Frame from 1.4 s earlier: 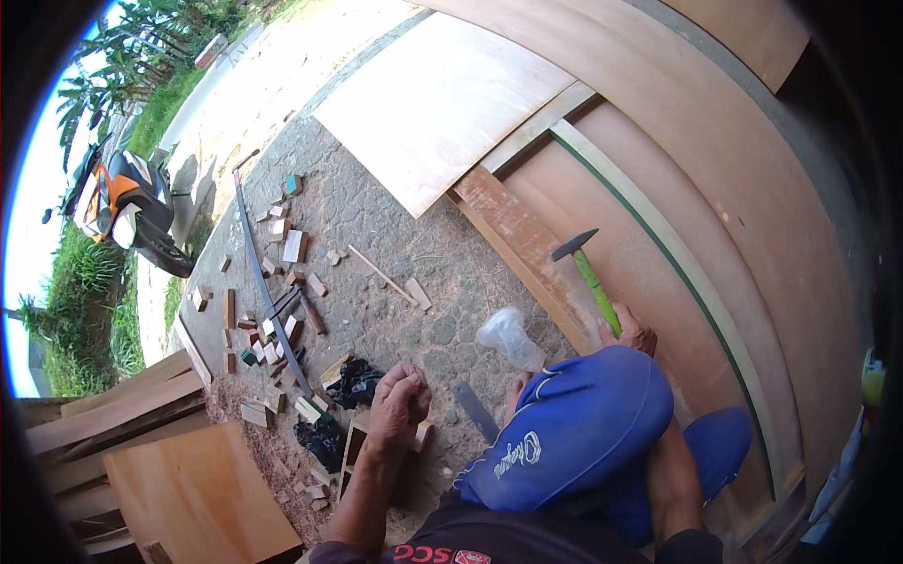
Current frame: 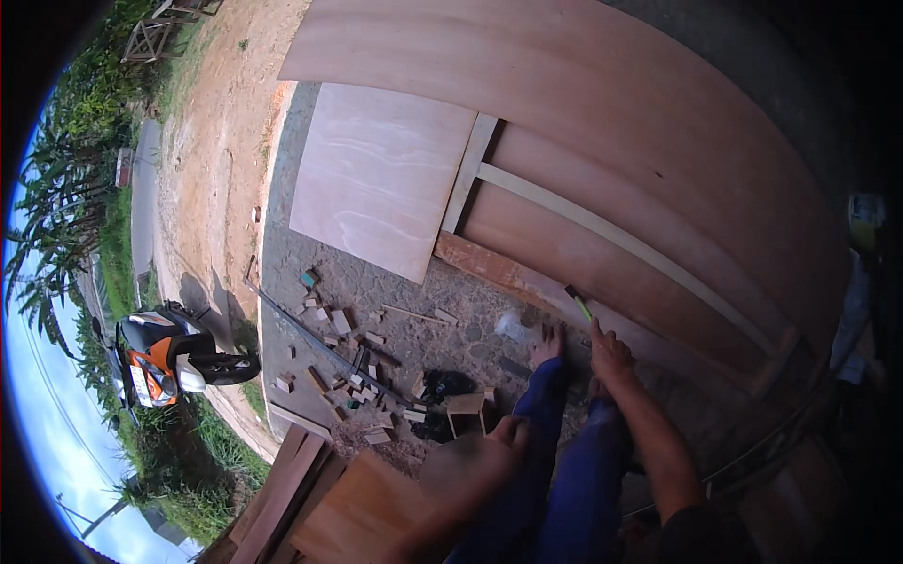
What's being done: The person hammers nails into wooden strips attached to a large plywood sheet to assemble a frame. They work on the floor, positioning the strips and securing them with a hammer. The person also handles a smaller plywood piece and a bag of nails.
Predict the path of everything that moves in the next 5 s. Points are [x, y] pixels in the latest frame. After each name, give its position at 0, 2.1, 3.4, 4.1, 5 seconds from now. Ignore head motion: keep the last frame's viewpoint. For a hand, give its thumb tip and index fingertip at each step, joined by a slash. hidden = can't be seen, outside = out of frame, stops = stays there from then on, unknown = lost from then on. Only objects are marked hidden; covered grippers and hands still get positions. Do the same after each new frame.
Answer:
hammer with green handle: [583, 307] [593, 294] [528, 158] [529, 157] [517, 173]
left hand: [525, 426]/[523, 419] [487, 160]/[487, 163] [487, 165]/[488, 167] stops
right hand: [599, 350]/[599, 319] [580, 322]/[599, 297] [524, 187]/[537, 167] [525, 187]/[536, 165] [525, 194]/[534, 180]

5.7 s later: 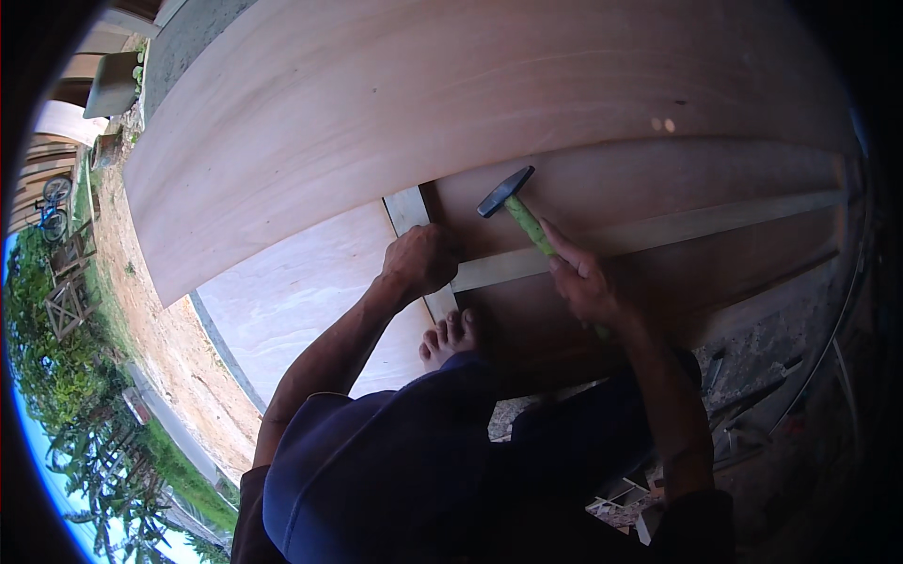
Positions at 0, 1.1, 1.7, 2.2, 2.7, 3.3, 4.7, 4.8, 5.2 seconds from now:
hammer with green handle: [525, 220] [523, 243] [643, 219] [655, 237] [599, 232] [554, 243] [545, 225] [507, 255] [555, 216]
left hand: [444, 257]/[448, 259] [477, 296]/[457, 257] [529, 306]/[539, 297] [555, 262]/[562, 210] [544, 263]/[556, 223] [456, 277]/[457, 244] [461, 281]/[455, 262] stops
right hand: [549, 271]/[542, 239] [539, 292]/[545, 249] [624, 265]/[631, 238] [640, 284]/[650, 271] [586, 284]/[587, 274] [560, 295]/[559, 270] [539, 283]/[545, 237] [531, 292]/[535, 245] [540, 282]/[547, 239]

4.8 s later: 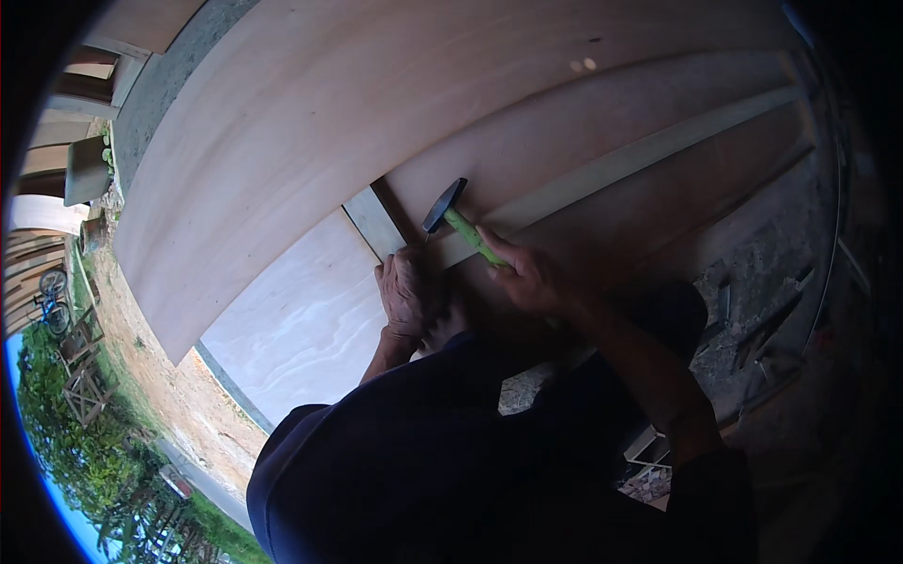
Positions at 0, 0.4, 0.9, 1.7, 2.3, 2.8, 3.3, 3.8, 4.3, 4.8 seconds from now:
hammer with green handle: [464, 230] [500, 181] [475, 210] [464, 232] [458, 236] [543, 173] [480, 194] [452, 248] [456, 239] [531, 169]
left hand: [435, 270]/[422, 251] [432, 272]/[420, 253] [432, 274]/[417, 255] [436, 273]/[417, 254] [436, 275]/[415, 257] [434, 276]/[415, 261] [436, 276]/[417, 263] [440, 276]/[420, 266] [440, 276]/[419, 269] [420, 268]/[402, 261]
right hand: [498, 259]/[489, 214] [503, 247]/[501, 206] [499, 247]/[498, 200] [494, 257]/[492, 213] [497, 246]/[503, 198] [505, 250]/[510, 207] [490, 259]/[492, 213] [484, 279]/[482, 233] [488, 271]/[489, 225] [531, 236]/[534, 209]

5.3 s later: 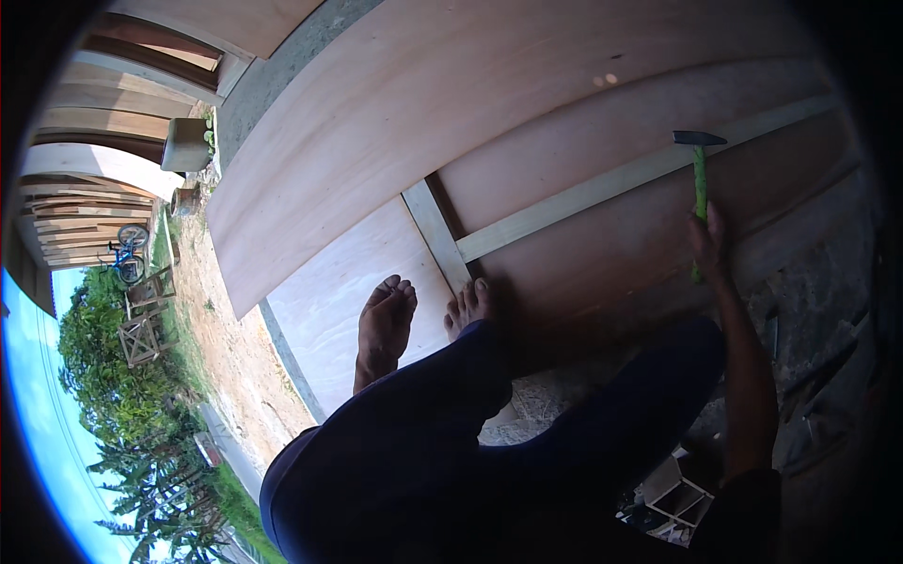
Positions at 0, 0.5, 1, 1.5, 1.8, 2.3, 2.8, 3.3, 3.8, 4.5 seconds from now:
hammer with green handle: [700, 173] [683, 175] [689, 173] [695, 183] [707, 196] [706, 171] [547, 259] [557, 264] [588, 279] [621, 257]
smaller pale plywood piece: [353, 303] [356, 321] [340, 309] [366, 302] [366, 302] [366, 302] [366, 302] [366, 302] [366, 302] [335, 313]
handful of small nails: [399, 290] [418, 269] [441, 244] [468, 214] [514, 212] [461, 245] hidden hidden hidden hidden
left hand: [384, 295]/[388, 290] [452, 282]/[438, 298] [416, 291]/[403, 304] [461, 211]/[468, 205] [504, 196]/[514, 192] [473, 229]/[474, 227] [503, 268]/[503, 275] [495, 257]/[500, 268] [525, 297]/[530, 294] [489, 311]/[482, 299]
right hand: [690, 216]/[692, 216] [679, 217]/[680, 212] [680, 215]/[684, 213] [689, 225]/[690, 227] [693, 228]/[695, 228] [676, 207]/[685, 213] [507, 293]/[519, 299] [513, 294]/[523, 297] [535, 292]/[541, 296] [587, 288]/[599, 289]

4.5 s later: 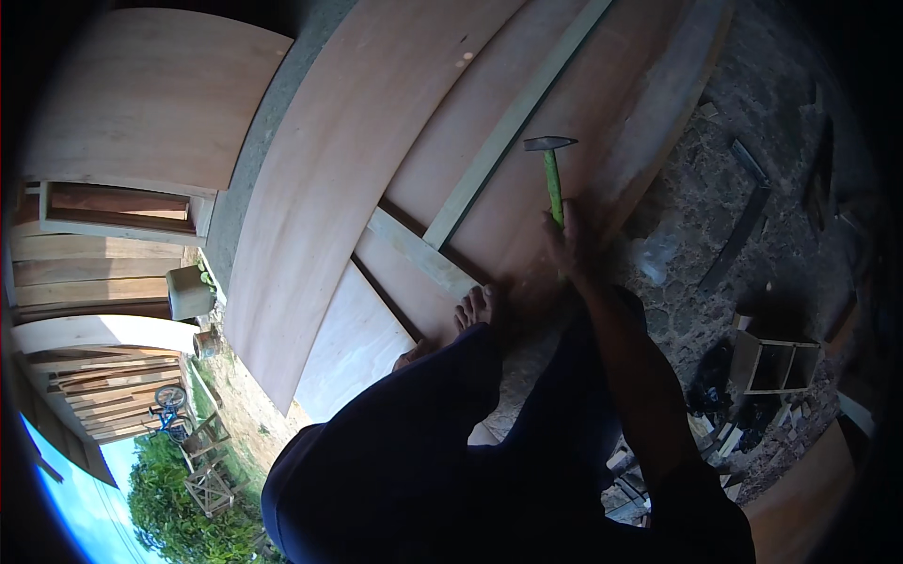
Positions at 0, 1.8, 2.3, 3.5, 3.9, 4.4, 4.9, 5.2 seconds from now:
hammer with green handle: [552, 175] [474, 269] [480, 269] [489, 265] [486, 256] [489, 250] [468, 257] [475, 260]
smaller pale plywood piece: [347, 350] [337, 320] stops
left hand: [487, 298]/[479, 294] [446, 238]/[449, 236] [445, 239]/[449, 236] [448, 244]/[447, 193] [448, 239]/[438, 194] [449, 239]/[437, 196] [446, 237]/[438, 194] [428, 240]/[435, 223]
right hand: [542, 217]/[554, 213] [452, 303]/[481, 285] [458, 302]/[484, 283] [471, 300]/[494, 277] [472, 294]/[486, 274] [483, 287]/[498, 269] [475, 289]/[492, 267] [471, 294]/[486, 274]

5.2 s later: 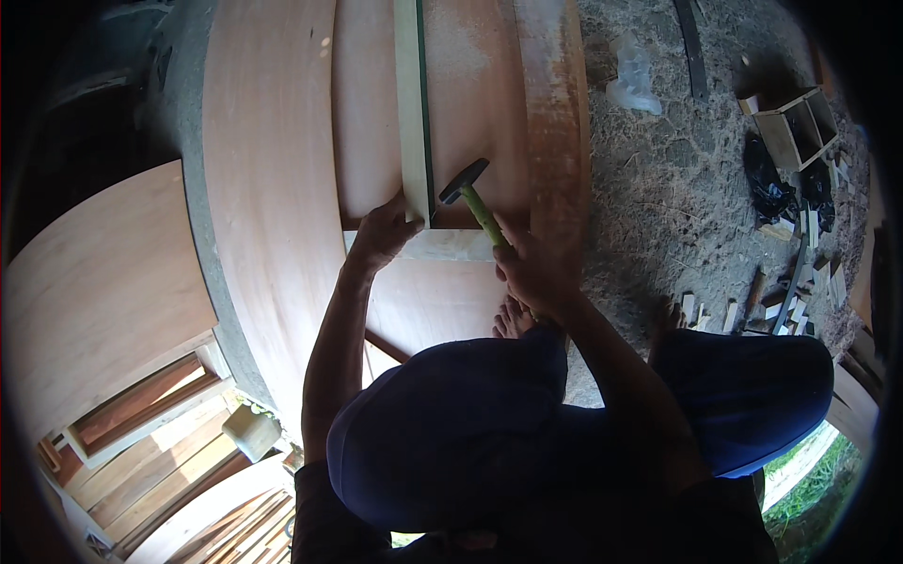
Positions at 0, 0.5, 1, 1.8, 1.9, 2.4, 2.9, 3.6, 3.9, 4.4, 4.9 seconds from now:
hammer with green handle: [478, 209] [535, 134] [464, 209] [592, 103] [534, 149] [504, 171] [466, 219] [465, 233] [465, 233] [584, 141] [552, 153]
left hand: [420, 225]/[415, 205] [423, 227]/[413, 208] [422, 222]/[411, 187] [425, 225]/[409, 182] [426, 225]/[411, 183] [421, 231]/[407, 190] [424, 231]/[409, 188] [414, 230]/[404, 181] [414, 231]/[409, 184] [414, 230]/[412, 183] [405, 236]/[412, 191]
right hand: [498, 244]/[498, 215] [513, 207]/[519, 174] [509, 225]/[508, 194] [548, 198]/[549, 161] [525, 221]/[530, 178] [523, 217]/[527, 182] [506, 230]/[516, 183] [495, 252]/[498, 207] [491, 262]/[493, 221] [524, 218]/[544, 172] [516, 226]/[532, 188]

